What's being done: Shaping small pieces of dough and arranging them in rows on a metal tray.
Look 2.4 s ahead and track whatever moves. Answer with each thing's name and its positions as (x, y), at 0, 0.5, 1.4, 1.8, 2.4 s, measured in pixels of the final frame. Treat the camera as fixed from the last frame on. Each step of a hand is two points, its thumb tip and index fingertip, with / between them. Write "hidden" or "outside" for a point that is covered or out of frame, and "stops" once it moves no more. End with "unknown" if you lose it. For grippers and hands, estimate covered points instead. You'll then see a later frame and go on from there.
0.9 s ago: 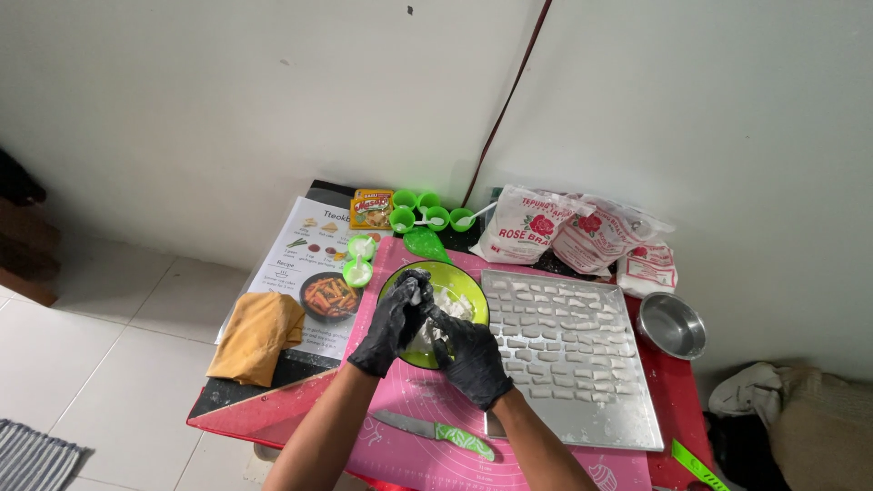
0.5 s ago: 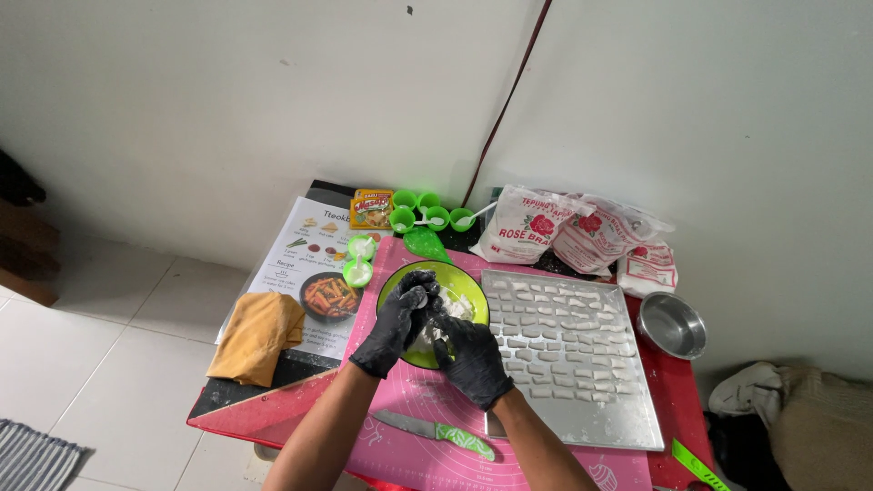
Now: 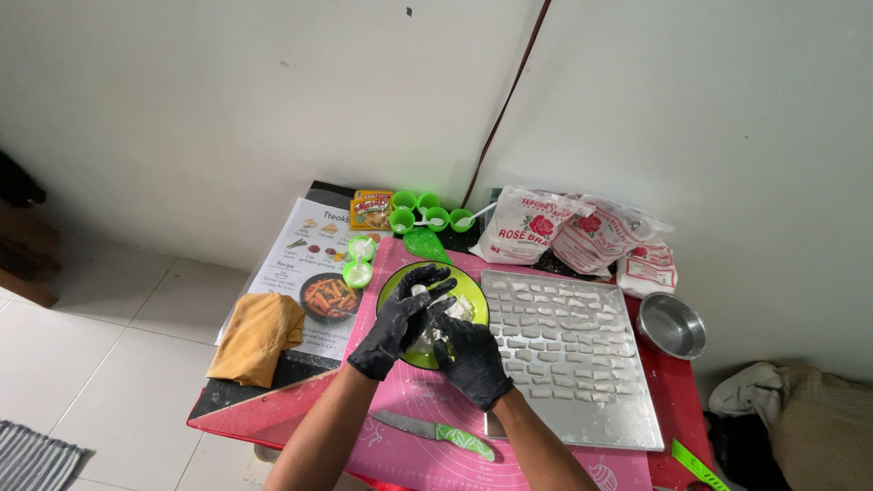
left hand: (431, 298)/(433, 270) (422, 284)/(434, 267) (436, 302)/(434, 267) (419, 262)/(430, 278) (453, 217)/(464, 185)
right hand: (433, 337)/(434, 315) (433, 338)/(433, 314) (434, 340)/(433, 317) (448, 327)/(445, 293) (522, 239)/(515, 211)

